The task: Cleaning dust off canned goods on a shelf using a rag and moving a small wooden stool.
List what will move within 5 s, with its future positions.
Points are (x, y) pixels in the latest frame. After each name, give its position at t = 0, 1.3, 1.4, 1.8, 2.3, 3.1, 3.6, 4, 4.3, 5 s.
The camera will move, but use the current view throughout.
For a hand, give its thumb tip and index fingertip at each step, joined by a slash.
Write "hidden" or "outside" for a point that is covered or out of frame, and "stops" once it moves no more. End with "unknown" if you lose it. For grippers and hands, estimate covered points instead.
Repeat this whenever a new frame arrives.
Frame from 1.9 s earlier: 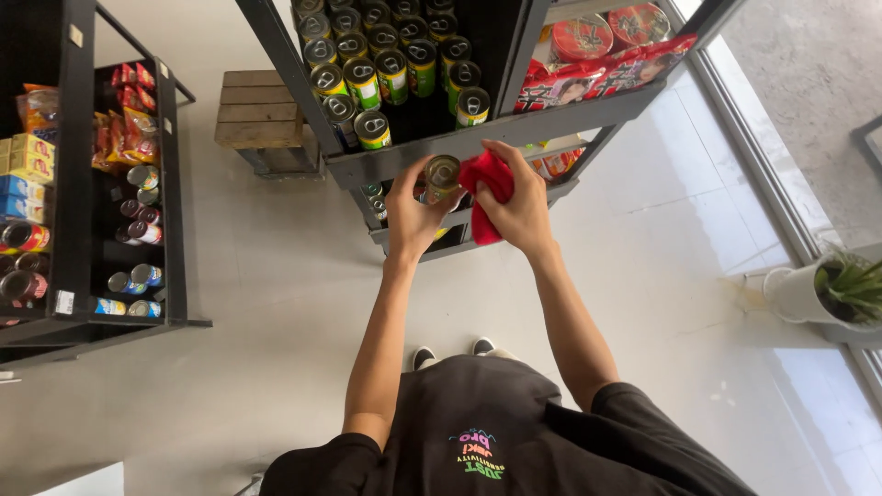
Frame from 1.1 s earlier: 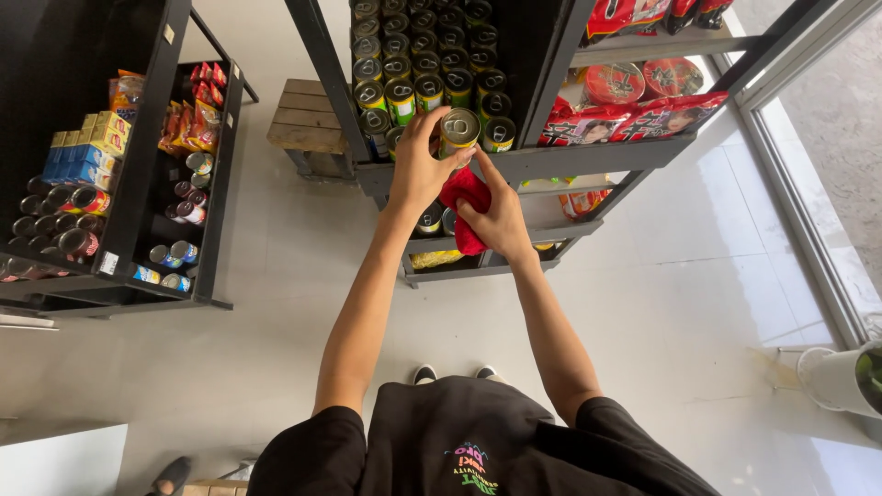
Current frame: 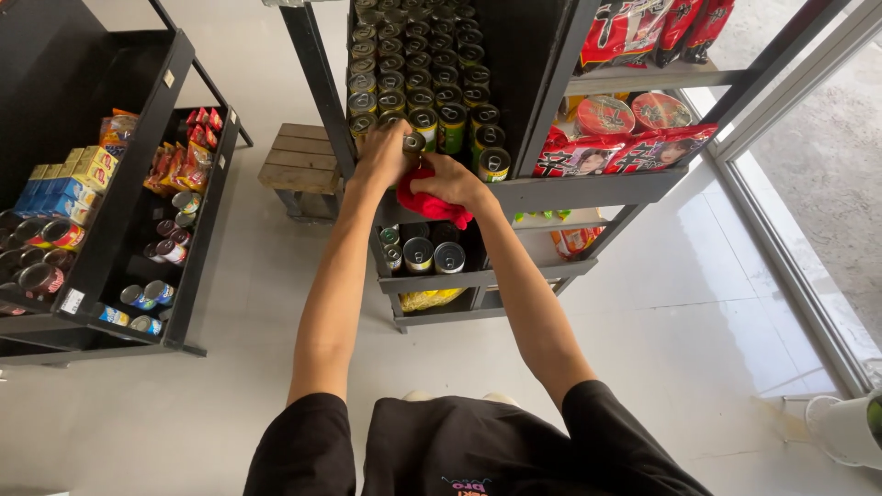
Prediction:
red rag: (430, 201) (536, 221) (519, 211) (496, 229) (490, 267) (483, 313) (502, 266) (514, 270) (528, 272) (487, 299)
green and yellow can: (412, 146) (403, 166) stops
green and yellow can: (493, 164) (468, 171) (479, 184) (467, 221) (477, 220) (448, 250) (477, 260) (485, 263) (500, 290) (447, 246)
left hand: (398, 153)/(410, 133) (487, 189)/(467, 151) (490, 205)/(478, 163) (479, 240)/(475, 200) (484, 246)/(479, 205) (448, 222)/(457, 221) (482, 246)/(497, 251) (500, 250)/(507, 261) (507, 255)/(505, 258) (471, 250)/(454, 219)
right hand: (402, 190)/(420, 160) (527, 212)/(555, 185) (507, 206)/(537, 177) (490, 222)/(485, 200) (488, 250)/(479, 236) (474, 290)/(478, 272) (504, 256)/(512, 244) (518, 263)/(529, 252) (531, 261)/(541, 252) (475, 284)/(478, 257)

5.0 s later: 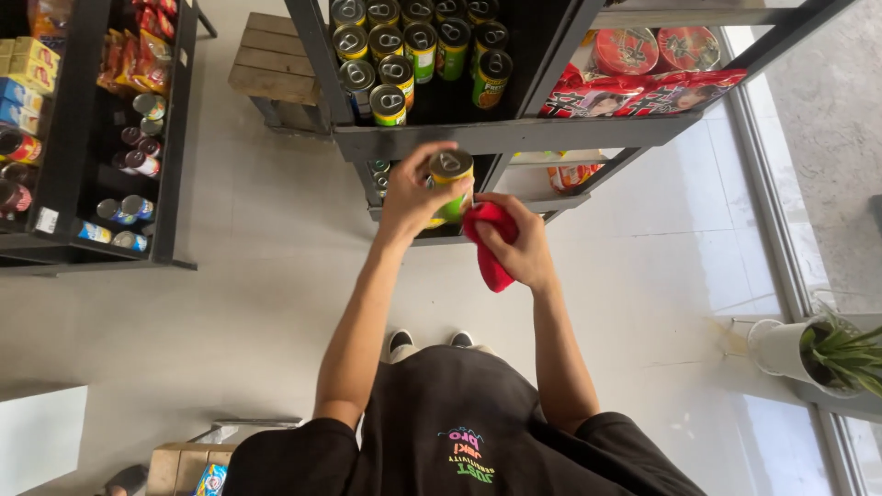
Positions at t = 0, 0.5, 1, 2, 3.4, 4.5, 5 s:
red rag: (489, 242) (474, 197) (485, 164) (445, 158) (525, 145) (515, 318) (560, 254)
green and yellow can: (449, 183) (463, 117) (470, 100) (435, 81) (417, 102) stops
green and yellow can: (492, 77) (492, 77) (492, 77) (492, 77) (480, 102) (493, 331) (526, 287)
left hand: (476, 188)/(457, 149) (471, 134)/(470, 74) (492, 95)/(477, 87) (446, 94)/(423, 55) (499, 118)/(470, 76) (485, 297)/(500, 294) (530, 257)/(525, 245)
right hand: (477, 225)/(482, 195) (469, 186)/(488, 123) (474, 158)/(495, 97) (423, 143)/(455, 79) (523, 127)/(529, 102) (514, 300)/(526, 262) (564, 239)/(575, 197)

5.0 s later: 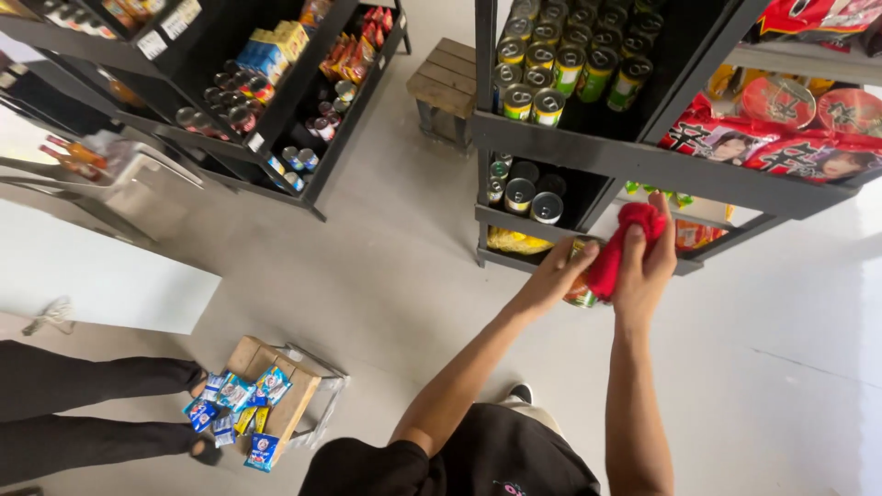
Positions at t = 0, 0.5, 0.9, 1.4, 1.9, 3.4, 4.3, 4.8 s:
red rag: (624, 248) (594, 239) (601, 233) (611, 268) (590, 280) (582, 210) (580, 166) (579, 170)
green and yellow can: (583, 273) (557, 223) (559, 229) (569, 256) (569, 275) (600, 124) (588, 84) (574, 78)
left hand: (595, 245)/(598, 245) (589, 205)/(574, 213) (574, 213)/(575, 221) (590, 289)/(590, 237) (579, 299)/(580, 255) (603, 142)/(598, 102) (594, 88)/(587, 67) (583, 92)/(567, 74)
right hand: (632, 233)/(655, 200) (602, 232)/(624, 186) (608, 228)/(636, 187) (588, 253)/(597, 233) (574, 261)/(576, 243) (583, 195)/(606, 147) (564, 135)/(606, 86) (565, 140)/(584, 98)

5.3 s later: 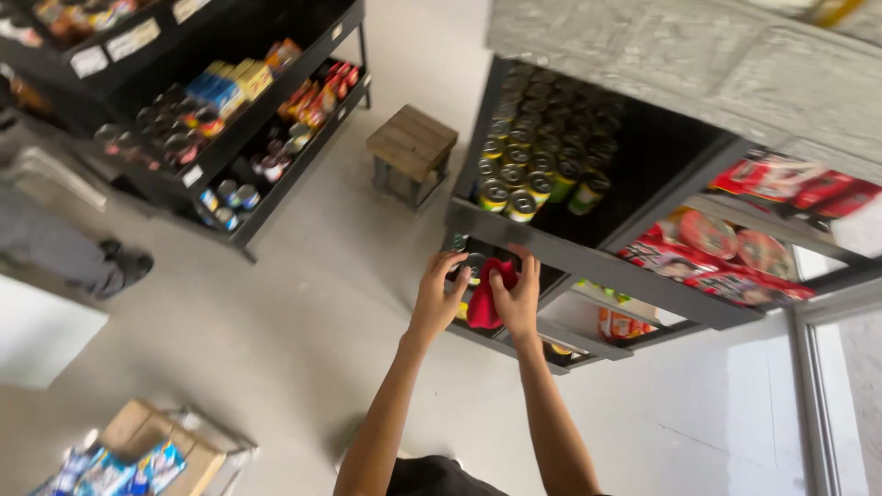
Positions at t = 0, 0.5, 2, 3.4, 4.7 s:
red rag: (489, 292) (318, 240) outside outside outside
left hand: (469, 273)/(468, 258) (310, 240)/(316, 233) outside outside outside
right hand: (494, 273)/(509, 245) (310, 229)/(327, 204) outside outside outside

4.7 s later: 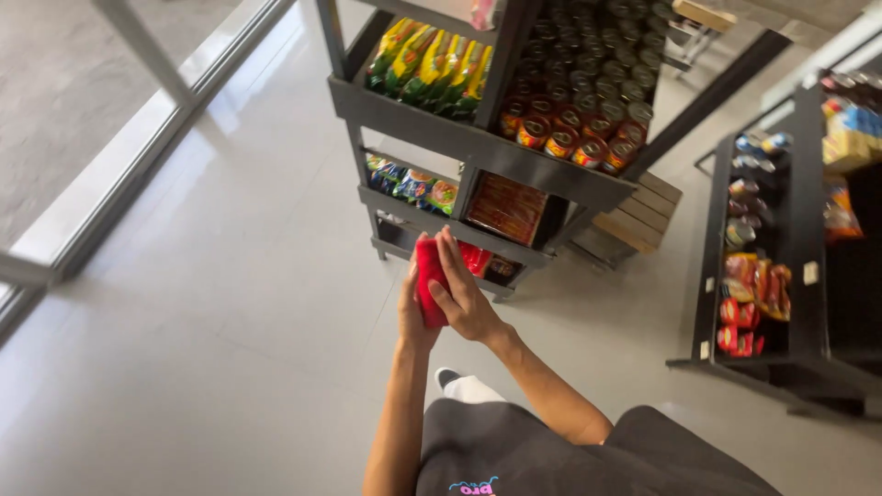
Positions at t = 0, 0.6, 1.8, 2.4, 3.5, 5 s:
red rag: (431, 280) (465, 303) (471, 318) (430, 331) (665, 341) (676, 319)
left hand: (415, 267)/(419, 239) (440, 281)/(465, 264) (468, 306)/(468, 280) (443, 322)/(432, 287) (676, 342)/(667, 328) (656, 283)/(653, 264)
right hand: (428, 282)/(434, 236) (457, 307)/(486, 261) (468, 325)/(488, 280) (438, 333)/(449, 290) (679, 353)/(706, 320) (675, 318)/(700, 282)

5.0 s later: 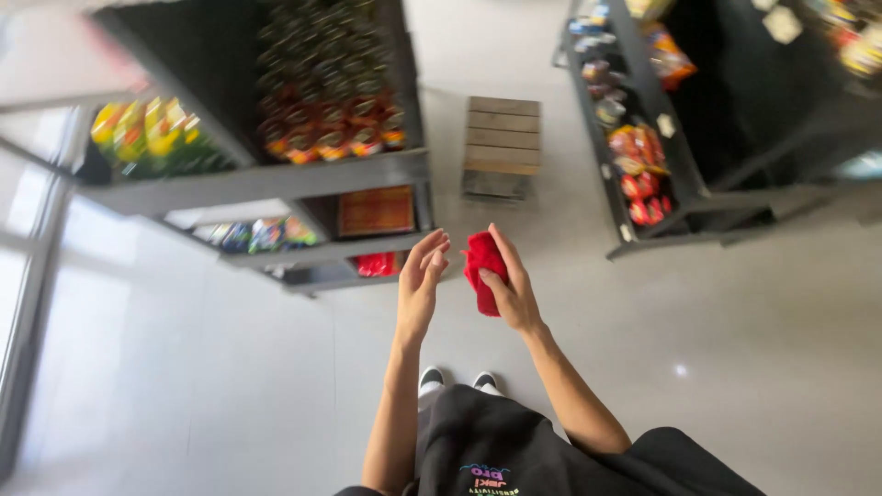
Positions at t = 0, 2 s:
red rag: (484, 271) (369, 271)
left hand: (440, 252)/(440, 231) (334, 442)/(321, 450)
right hand: (481, 271)/(490, 226) (363, 275)/(357, 233)

